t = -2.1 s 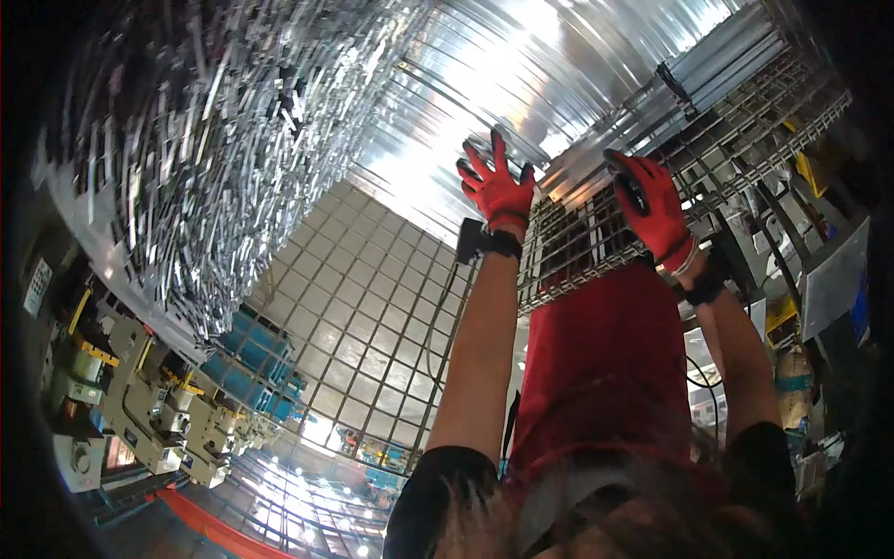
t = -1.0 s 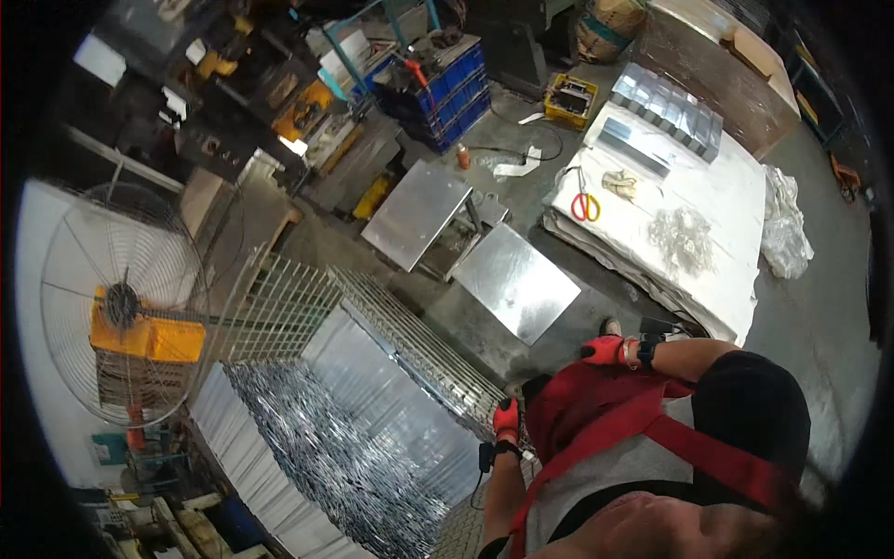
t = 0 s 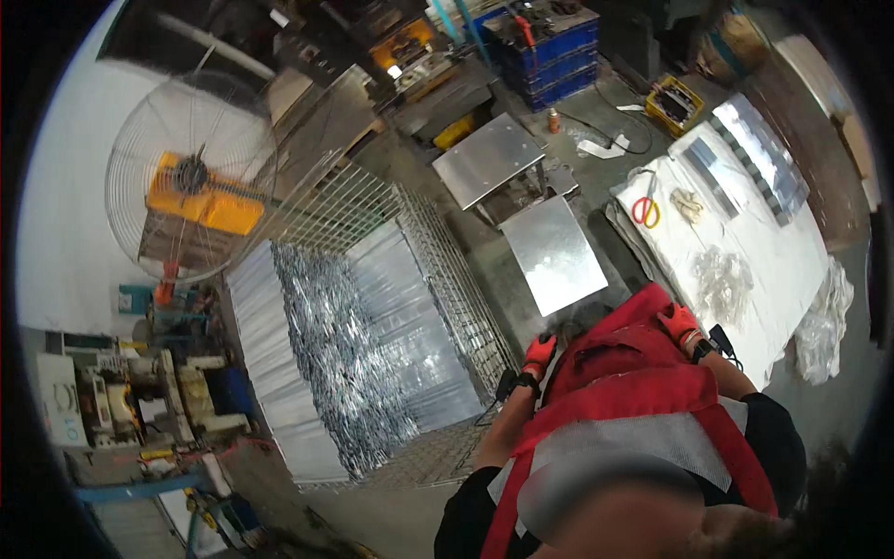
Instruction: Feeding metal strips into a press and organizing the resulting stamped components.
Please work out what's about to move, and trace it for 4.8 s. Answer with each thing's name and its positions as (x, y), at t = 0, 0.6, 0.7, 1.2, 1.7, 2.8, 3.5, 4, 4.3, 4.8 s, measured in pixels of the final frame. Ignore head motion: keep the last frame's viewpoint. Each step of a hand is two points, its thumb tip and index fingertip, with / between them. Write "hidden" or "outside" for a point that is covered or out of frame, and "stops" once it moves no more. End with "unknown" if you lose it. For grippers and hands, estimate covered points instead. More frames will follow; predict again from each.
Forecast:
finned aluminum bundle: (711, 179) (711, 179) (711, 179) (711, 179) (711, 179) (706, 177) (539, 119) (484, 148) stops
orange air blow gun: (525, 28) (525, 28) (525, 28) (525, 28) (525, 28) (525, 28) (525, 28) (525, 28) (525, 23) (564, 12)
left hand: (554, 335)/(554, 338) (557, 311)/(552, 316) (562, 287)/(556, 297) (556, 208)/(542, 214) (485, 184)/(470, 175) (487, 193)/(481, 188) (492, 208)/(481, 202) (509, 156)/(477, 148) (514, 164)/(481, 154) (513, 161)/(480, 155)
right hand: (657, 316)/(671, 305) (630, 236)/(626, 227) (627, 217)/(624, 211) (586, 170)/(588, 173) (587, 162)/(587, 170) (705, 186)/(716, 164) (519, 118)/(527, 94) (484, 110)/(491, 102) (521, 40)/(525, 23) (559, 20)/(563, 19)

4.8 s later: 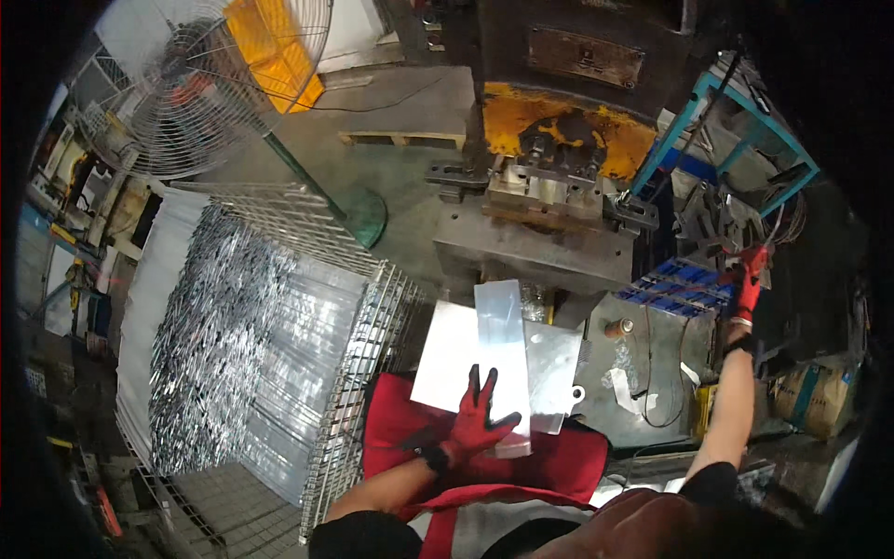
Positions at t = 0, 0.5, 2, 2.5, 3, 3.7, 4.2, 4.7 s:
finned aluminum bundle: (503, 361) (498, 392) (528, 504) (520, 510) (530, 497) (520, 488) (519, 481) (517, 470)
orange air blow gun: (757, 260) (759, 508) (556, 527) (582, 520) (594, 516) (585, 536) (574, 532) (563, 528)
left hand: (516, 420)/(489, 372) (527, 409)/(493, 386) (549, 408)/(578, 427) (549, 408)/(577, 428) (551, 390)/(586, 411) (558, 407)/(584, 426) (556, 403)/(578, 422) (549, 395)/(572, 409)
right hand: (746, 266)/(748, 265) (734, 508)/(724, 489) (539, 550)/(564, 534) (564, 540)/(589, 521) (575, 544)/(588, 528) (558, 558)/(576, 540) outside/(571, 540) (551, 550)/(566, 537)

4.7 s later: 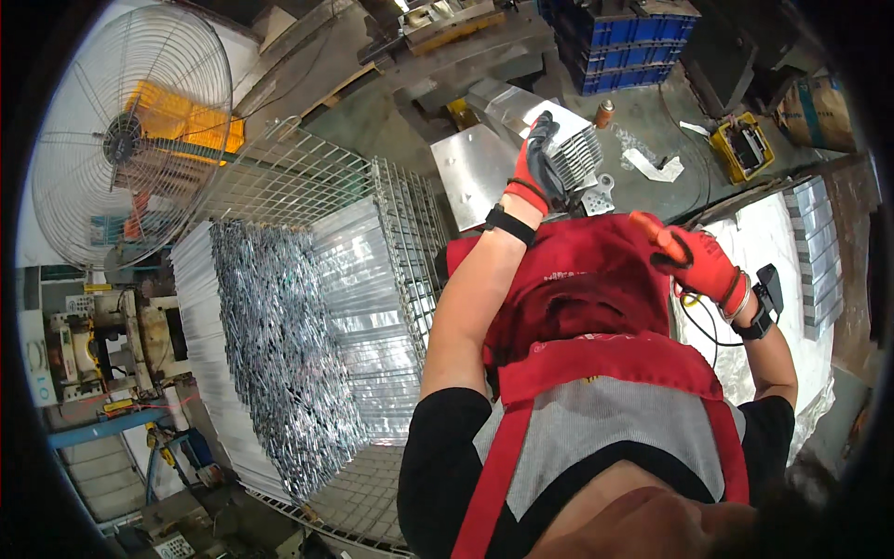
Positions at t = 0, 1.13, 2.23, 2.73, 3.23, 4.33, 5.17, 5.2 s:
finned aluminum bundle: (539, 129) (544, 134) (493, 191) (505, 166) (510, 171) (503, 165) (501, 146) (500, 147)
orange air blow gun: (654, 231) (660, 213) (587, 182) (567, 167) (567, 231) (619, 178) (621, 214) (620, 213)
left hand: (545, 118)/(573, 122) (541, 123)/(562, 126) (461, 224)/(501, 212) (513, 227)/(468, 199) (519, 244)/(455, 216) (490, 165)/(503, 156) (478, 126)/(508, 123) (480, 125)/(510, 122)
right hand: (661, 260)/(664, 240) (671, 241)/(670, 211) (606, 211)/(599, 202) (584, 195)/(587, 176) (596, 250)/(588, 221) (635, 215)/(631, 201) (648, 240)/(646, 195) (647, 241)/(644, 197)

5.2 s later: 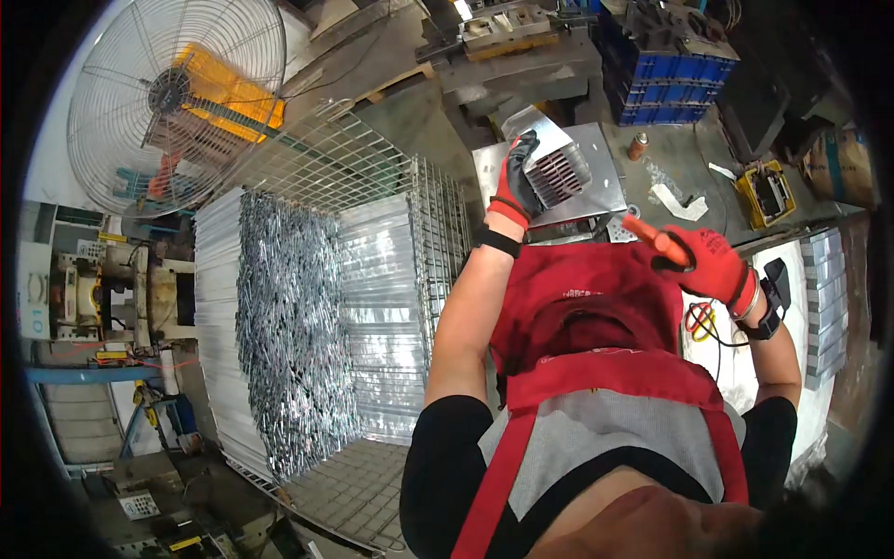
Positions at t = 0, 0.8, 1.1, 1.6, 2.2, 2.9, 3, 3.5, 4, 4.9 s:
finned aluminum bundle: (545, 157) (542, 90) (551, 99) (544, 84) (545, 156) (580, 170) (582, 169) (553, 185) (555, 187) (542, 192)
orange air blow gun: (650, 233) (711, 225) (683, 252) (600, 238) (678, 253) (632, 193) (643, 163) (706, 116) (690, 19) (664, 34)
left hand: (529, 133)/(557, 135) (518, 85)/(556, 75) (538, 89)/(571, 86) (543, 79)/(578, 80) (512, 138)/(554, 134) (585, 243)/(544, 190) (585, 240)/(543, 191) (572, 223)/(526, 198) (577, 218)/(554, 194) (558, 238)/(528, 202)
right hand: (671, 263)/(673, 221) (696, 260)/(701, 235) (672, 284)/(680, 256) (605, 251)/(610, 239) (679, 295)/(672, 252) (639, 223)/(644, 208) (642, 194)/(648, 178) (698, 136)/(703, 128) (685, 37)/(688, 33) (768, 267)/(765, 264)

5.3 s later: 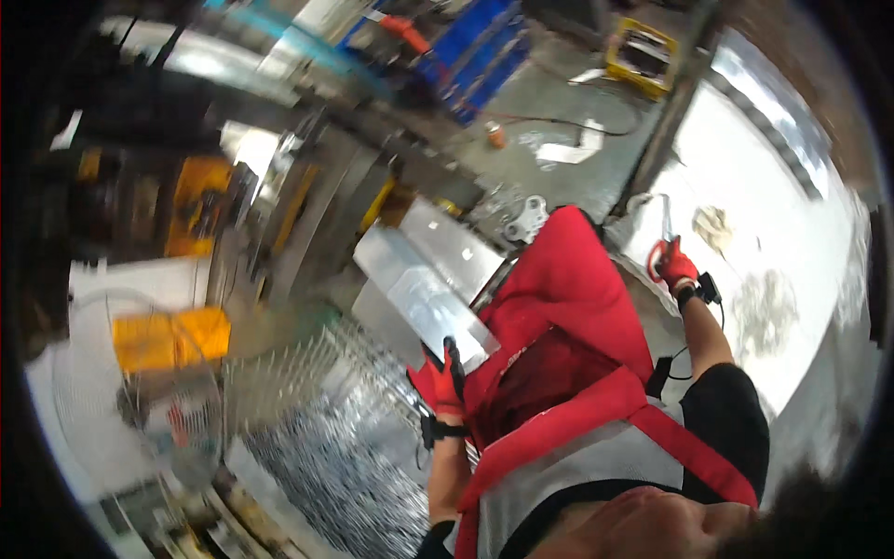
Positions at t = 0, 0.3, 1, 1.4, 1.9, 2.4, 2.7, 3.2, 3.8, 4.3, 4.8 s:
finned aluminum bundle: (423, 293) (430, 284) (444, 256) (432, 273) (450, 287) (442, 255) (439, 253) (434, 273) (431, 284) (432, 282) (434, 278)
red and yellow scissors: (665, 249) (673, 256) (633, 286) (612, 290) (621, 281) (587, 282) (595, 280) (563, 327) (508, 341) (497, 340) (491, 332)
left hand: (450, 343)/(421, 335) (461, 353)/(446, 333) (466, 309)/(442, 301) (443, 330)/(384, 296) (434, 332)/(419, 269) (427, 283)/(425, 243) (481, 305)/(488, 289) (467, 309)/(481, 293) (460, 327)/(462, 310) (464, 326)/(465, 310) (470, 320)/(472, 306)
right hand: (663, 258)/(678, 237) (666, 257)/(675, 244) (631, 287)/(619, 279) (612, 289)/(599, 283) (623, 280)/(611, 275) (587, 287)/(576, 281) (600, 290)/(584, 278) (570, 321)/(546, 308) (510, 334)/(504, 341) (493, 337)/(494, 342) (492, 336)/(485, 330)

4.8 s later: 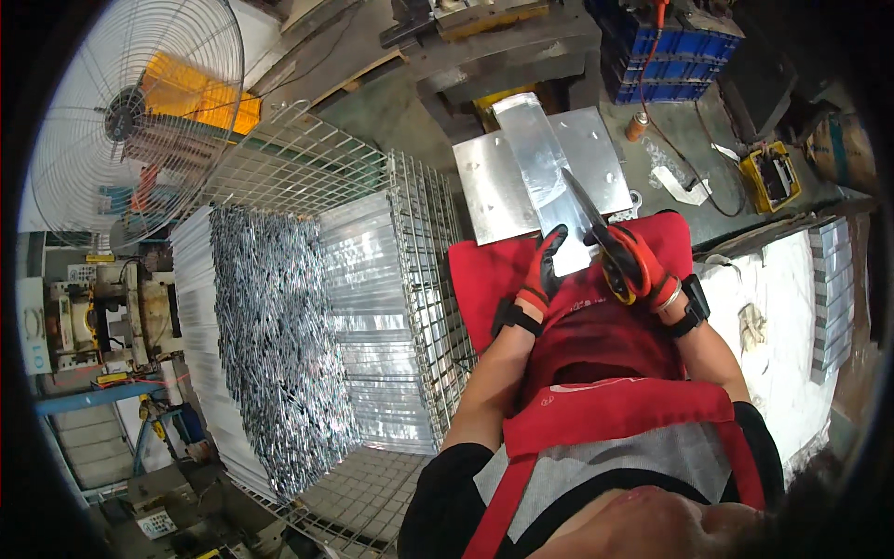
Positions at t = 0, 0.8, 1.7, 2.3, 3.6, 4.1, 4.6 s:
red and yellow scissors: (610, 246) (608, 232) (587, 159) (573, 146) (723, 282) (719, 326) (711, 318)
left hand: (556, 235)/(563, 226) (554, 238)/(558, 226) (555, 238)/(562, 228) (554, 239)/(561, 232) (540, 245)/(544, 233) (535, 231)/(543, 226) (524, 234)/(542, 226)
right hand: (612, 249)/(599, 244) (602, 240)/(593, 223) (585, 137)/(570, 153) (566, 139)/(554, 141) (712, 285)/(727, 281) (712, 325)/(717, 338) (698, 241)/(698, 223)

